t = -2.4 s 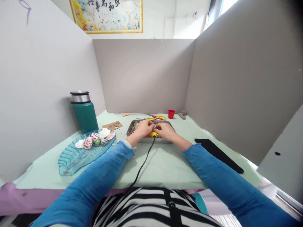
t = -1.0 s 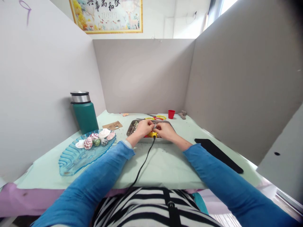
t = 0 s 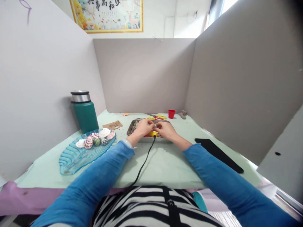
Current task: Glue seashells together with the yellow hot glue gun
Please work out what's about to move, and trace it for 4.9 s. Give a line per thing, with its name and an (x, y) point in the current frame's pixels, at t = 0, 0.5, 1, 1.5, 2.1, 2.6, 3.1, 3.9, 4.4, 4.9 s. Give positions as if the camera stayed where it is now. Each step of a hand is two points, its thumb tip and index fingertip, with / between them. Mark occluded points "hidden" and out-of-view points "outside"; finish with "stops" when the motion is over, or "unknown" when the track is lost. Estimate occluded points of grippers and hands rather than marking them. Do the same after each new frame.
yellow hot glue gun: (152, 133) (152, 133) (152, 133) (151, 127) (163, 115) (161, 117) stops
small glued seashell piece: (155, 125) (155, 123) (153, 121) (140, 116) (146, 120) (147, 121) (147, 119) (147, 121) (147, 119) (147, 118)
left hand: (153, 126)/(153, 127) (154, 123)/(153, 124) (154, 120)/(151, 121) (140, 114)/(139, 115) (146, 118)/(145, 118) stops
right hand: (155, 129)/(157, 131) (155, 127)/(153, 128) (154, 123)/(156, 124) (155, 127)/(153, 126) (157, 118)/(162, 121) (158, 126)/(157, 123) stops

